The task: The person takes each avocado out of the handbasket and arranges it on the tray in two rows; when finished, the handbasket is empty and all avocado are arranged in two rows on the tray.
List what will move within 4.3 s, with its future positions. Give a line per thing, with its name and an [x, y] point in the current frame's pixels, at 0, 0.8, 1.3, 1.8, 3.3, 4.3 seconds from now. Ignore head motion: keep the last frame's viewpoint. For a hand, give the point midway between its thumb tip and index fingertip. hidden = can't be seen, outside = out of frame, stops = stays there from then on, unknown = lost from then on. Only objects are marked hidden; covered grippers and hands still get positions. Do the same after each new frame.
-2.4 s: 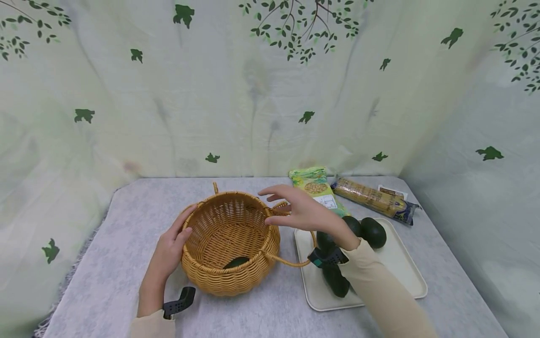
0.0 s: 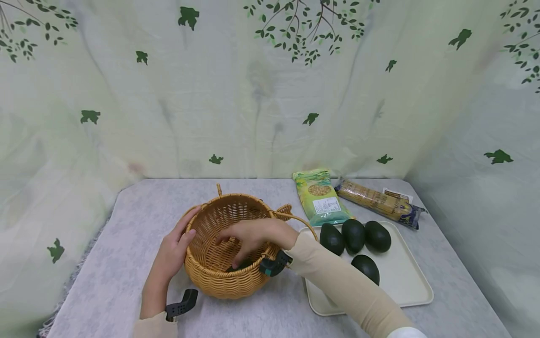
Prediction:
dark green avocado: [242, 265] [229, 266] [235, 261] [228, 266] [237, 262] [234, 249]
right hand: [216, 254] [216, 249] [220, 242] [218, 253] [222, 261] [221, 240]

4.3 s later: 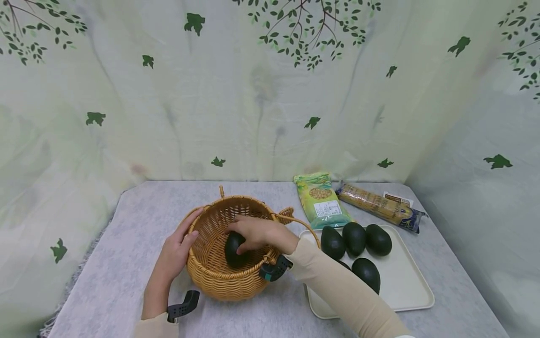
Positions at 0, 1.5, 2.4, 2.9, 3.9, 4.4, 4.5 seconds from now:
dark green avocado: [236, 250] [235, 257] [225, 242] [242, 229] [303, 227] [342, 239] [350, 240]
right hand: [223, 242] [221, 254] [213, 236] [232, 222] [297, 220] [336, 230] [345, 231]

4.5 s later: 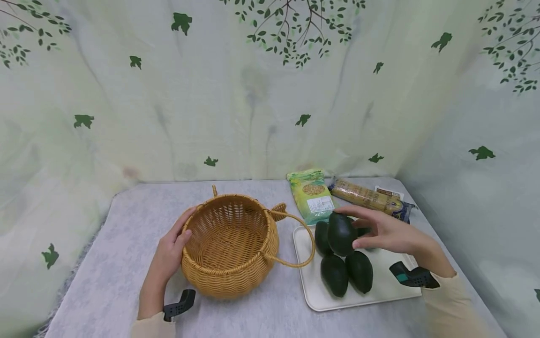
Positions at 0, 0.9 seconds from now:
dark green avocado: [342, 234] [386, 256]
right hand: [336, 226] [379, 247]

